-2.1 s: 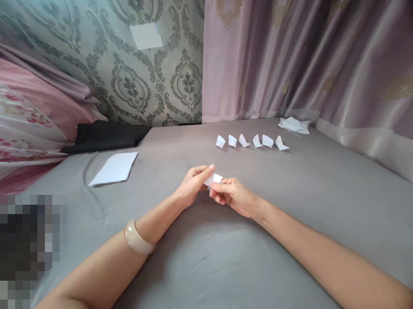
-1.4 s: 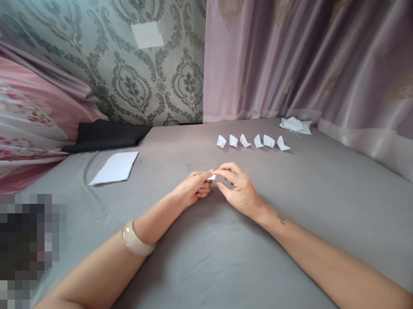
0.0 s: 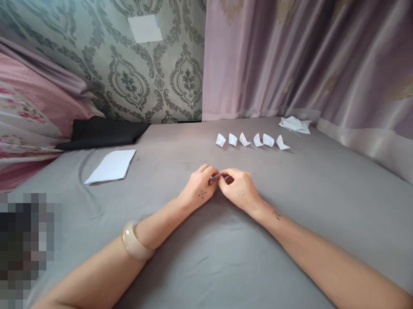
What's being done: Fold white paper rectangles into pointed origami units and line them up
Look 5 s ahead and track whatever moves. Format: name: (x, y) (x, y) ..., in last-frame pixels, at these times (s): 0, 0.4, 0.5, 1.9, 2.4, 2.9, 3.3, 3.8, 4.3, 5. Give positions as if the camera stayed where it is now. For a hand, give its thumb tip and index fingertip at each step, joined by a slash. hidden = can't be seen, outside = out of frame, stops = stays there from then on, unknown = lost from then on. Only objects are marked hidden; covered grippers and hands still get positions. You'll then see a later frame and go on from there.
white folded paper origami unit: (215, 178) (216, 178) (216, 178) (214, 183) (213, 188) (216, 184) (219, 182) (219, 184) (218, 185) (220, 179)
left hand: (215, 179)/(218, 179) (215, 179)/(219, 179) (215, 179)/(219, 180) (217, 181)/(216, 180) (215, 188)/(213, 185) (214, 183)/(212, 181) (209, 181)/(212, 181) (213, 187)/(213, 187) (213, 188)/(214, 185) (216, 179)/(207, 177)
right hand: (222, 177)/(216, 177) (221, 177)/(216, 178) (221, 177)/(216, 178) (220, 181)/(217, 185) (219, 185)/(216, 190) (224, 180)/(221, 183) (229, 178)/(227, 180) (231, 185)/(226, 185) (225, 190)/(227, 192) (224, 181)/(231, 182)

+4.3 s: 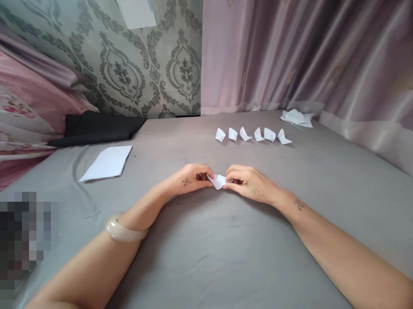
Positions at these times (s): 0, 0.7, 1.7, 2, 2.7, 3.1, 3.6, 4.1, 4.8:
white folded paper origami unit: (218, 181) (220, 176) (217, 173) (218, 173) (216, 180) (216, 171) (218, 173) (214, 172) (211, 164)
left hand: (213, 185)/(214, 181) (216, 175)/(207, 173) (216, 172)/(207, 166) (220, 170)/(215, 176) (222, 179)/(211, 187) (220, 168)/(216, 180) (220, 166)/(210, 179) (215, 160)/(210, 173) (210, 155)/(207, 170)
right hand: (226, 186)/(228, 188) (224, 177)/(231, 178) (221, 173)/(227, 167) (221, 173)/(226, 166) (220, 187)/(217, 186) (219, 179)/(217, 177) (215, 181)/(215, 185) (211, 183)/(210, 186) (218, 184)/(210, 179)

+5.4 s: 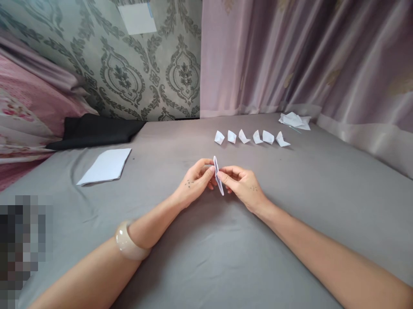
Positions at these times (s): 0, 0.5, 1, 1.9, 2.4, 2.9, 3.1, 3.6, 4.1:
white folded paper origami unit: (218, 175) (217, 178) (218, 180) (216, 181) (207, 170) (212, 178) (213, 177) (215, 178) (217, 179)
left hand: (218, 167)/(218, 165) (219, 169)/(222, 172) (217, 177)/(219, 185) (214, 172)/(215, 174) (205, 163)/(206, 167) (204, 177)/(207, 174) (202, 176)/(209, 177) (212, 184)/(215, 187) (212, 183)/(213, 189)
right hand: (217, 173)/(217, 174) (220, 171)/(219, 174) (223, 175)/(219, 177) (223, 172)/(217, 168) (216, 187)/(212, 184) (225, 181)/(219, 184) (226, 179)/(220, 182) (223, 180)/(219, 182) (220, 183)/(218, 182)

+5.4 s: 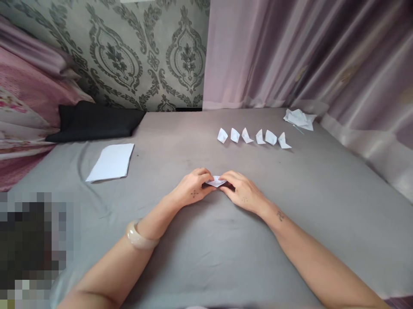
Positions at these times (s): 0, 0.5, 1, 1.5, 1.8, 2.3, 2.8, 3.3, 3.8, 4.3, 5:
white folded paper origami unit: (217, 181) (217, 180) (218, 182) (218, 179) (215, 174) (211, 171) (208, 170) (209, 136) stops
left hand: (215, 187)/(214, 182) (214, 186)/(215, 188) (214, 184)/(215, 187) (212, 181)/(214, 183) (206, 173)/(210, 175) (195, 170)/(208, 167) (194, 170)/(209, 165) (191, 162)/(198, 157) stops
right hand: (223, 187)/(219, 182) (225, 186)/(221, 187) (222, 185)/(221, 188) (223, 184)/(222, 187) (226, 185)/(220, 183) (220, 181)/(214, 182) (213, 178)/(209, 179) (212, 146)/(210, 148) (210, 142)/(210, 139) (212, 141)/(210, 142) (210, 143)/(212, 137)

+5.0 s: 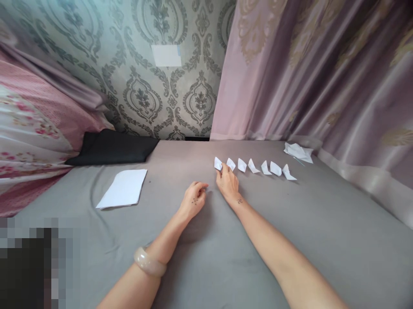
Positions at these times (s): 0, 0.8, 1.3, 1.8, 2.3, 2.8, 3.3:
left hand: (203, 190)/(209, 187) (203, 193)/(202, 185) (189, 210)/(186, 214) unknown
right hand: (219, 172)/(221, 166) (227, 228)/(221, 216) (231, 230)/(223, 221) (230, 230)/(223, 221) (231, 230)/(223, 220) (231, 229)/(223, 219) (228, 227)/(223, 216)

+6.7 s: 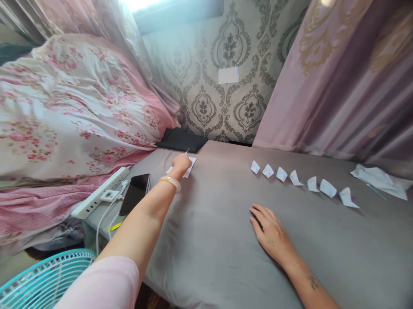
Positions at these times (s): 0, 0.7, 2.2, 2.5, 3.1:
white rectangular paper sheet: (201, 173) (249, 195) (253, 208) (254, 209) (254, 203)
right hand: (253, 218)/(249, 210) (267, 208)/(262, 205) (267, 203)/(261, 199) (267, 204)/(261, 200) (259, 225)/(258, 215)

